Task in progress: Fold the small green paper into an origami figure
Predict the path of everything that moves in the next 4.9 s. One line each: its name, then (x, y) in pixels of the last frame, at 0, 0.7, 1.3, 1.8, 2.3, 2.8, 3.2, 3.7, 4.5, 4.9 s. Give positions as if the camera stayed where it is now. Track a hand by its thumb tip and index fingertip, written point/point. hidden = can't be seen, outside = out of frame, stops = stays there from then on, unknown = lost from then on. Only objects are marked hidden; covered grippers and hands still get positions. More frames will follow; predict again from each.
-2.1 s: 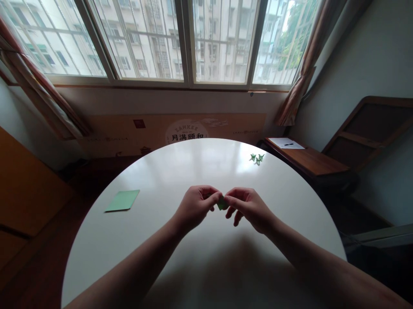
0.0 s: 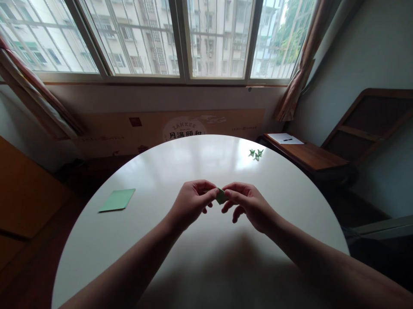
small folded green paper: (221, 197) (223, 198) (220, 198) (221, 199) (223, 205) (215, 193) (214, 186) (225, 194) (220, 191) (222, 187)
left hand: (220, 192)/(220, 195) (223, 193)/(223, 196) (220, 190)/(220, 195) (222, 192)/(223, 196) (225, 197)/(227, 202) (216, 185)/(215, 190) (213, 180)/(212, 184) (226, 197)/(225, 201) (220, 189)/(215, 179) (220, 189)/(216, 186)
right hand: (223, 192)/(220, 196) (224, 192)/(223, 198) (223, 196)/(219, 195) (224, 191)/(223, 196) (225, 201)/(225, 203) (228, 196)/(228, 198) (219, 199)/(217, 196) (225, 188)/(226, 192) (222, 198)/(224, 200) (221, 195)/(220, 194)

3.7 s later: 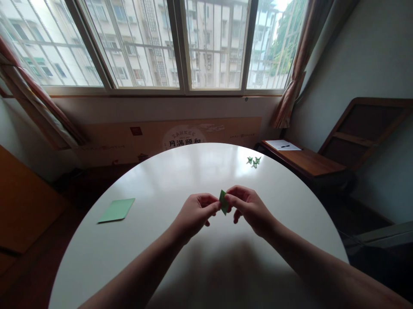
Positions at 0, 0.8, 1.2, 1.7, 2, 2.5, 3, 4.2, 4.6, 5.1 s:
small folded green paper: (224, 202) (219, 199) (221, 195) (221, 192) (221, 191) (223, 197) (221, 196) (223, 193) stops
left hand: (225, 205)/(224, 209) (219, 197)/(214, 187) (219, 197)/(215, 194) (222, 204)/(220, 209) (224, 202)/(222, 209) (217, 200)/(224, 200) (223, 202)/(222, 204) (224, 196)/(225, 200) (224, 196)/(225, 200) (222, 198)/(222, 202)
right hand: (224, 196)/(225, 201) (221, 206)/(223, 208) (220, 203)/(219, 203) (223, 197)/(224, 202) (222, 198)/(222, 201) (224, 198)/(226, 203) (223, 200)/(223, 204) (226, 196)/(226, 203) (226, 196)/(222, 202) (219, 208)/(221, 204)

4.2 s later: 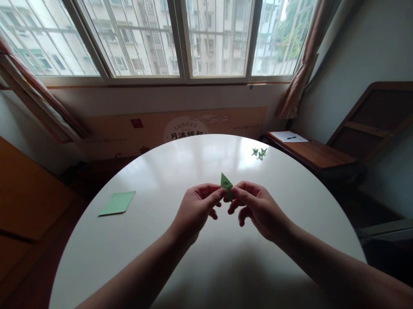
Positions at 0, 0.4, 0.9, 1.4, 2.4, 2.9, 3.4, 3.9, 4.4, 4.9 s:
small folded green paper: (226, 186) (226, 186) (224, 186) (225, 193) (227, 196) (227, 198) stops
right hand: (231, 190)/(230, 198) (230, 190)/(226, 196) (223, 202)/(224, 198) (228, 193)/(226, 192) (228, 197)/(229, 192) (230, 198)/(229, 196) (232, 196)/(227, 196) stops

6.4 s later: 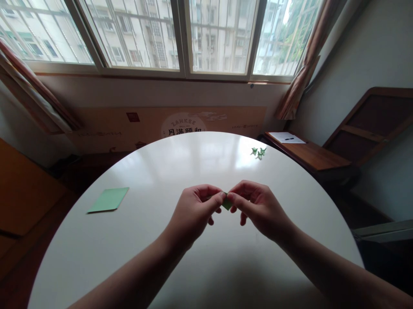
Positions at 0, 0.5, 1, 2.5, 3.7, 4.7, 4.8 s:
small folded green paper: (227, 202) (227, 202) (224, 198) (221, 195) (226, 187) stops
left hand: (228, 195)/(227, 201) (227, 197)/(227, 202) (224, 194)/(223, 199) (224, 192)/(222, 196) (232, 197)/(228, 183) (233, 193)/(233, 195) (233, 195)/(231, 199)
right hand: (227, 197)/(228, 200) (228, 197)/(229, 202) (228, 197)/(225, 199) (226, 201)/(224, 199) (230, 198)/(233, 197) (232, 191)/(238, 192) (233, 190)/(233, 182)

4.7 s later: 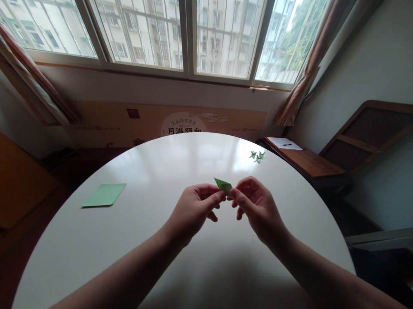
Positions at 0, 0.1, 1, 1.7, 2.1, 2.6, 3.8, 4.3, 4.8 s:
small folded green paper: (224, 186) (224, 187) (228, 190) (227, 191) (228, 192) (231, 191) (230, 195) (231, 193) (233, 189)
left hand: (232, 194)/(231, 196) (231, 196)/(229, 200) (228, 195)/(225, 204) (227, 194)/(221, 207) (229, 194)/(221, 206) (231, 196)/(225, 209) (227, 199)/(227, 207) (228, 200)/(226, 214) (230, 199)/(227, 212)
right hand: (231, 192)/(236, 193) (231, 191)/(232, 183) (226, 196)/(223, 202) (227, 197)/(224, 206) (228, 199)/(228, 208) (227, 196)/(229, 204) (228, 197)/(229, 204) (228, 196)/(231, 204) (231, 193)/(233, 199)

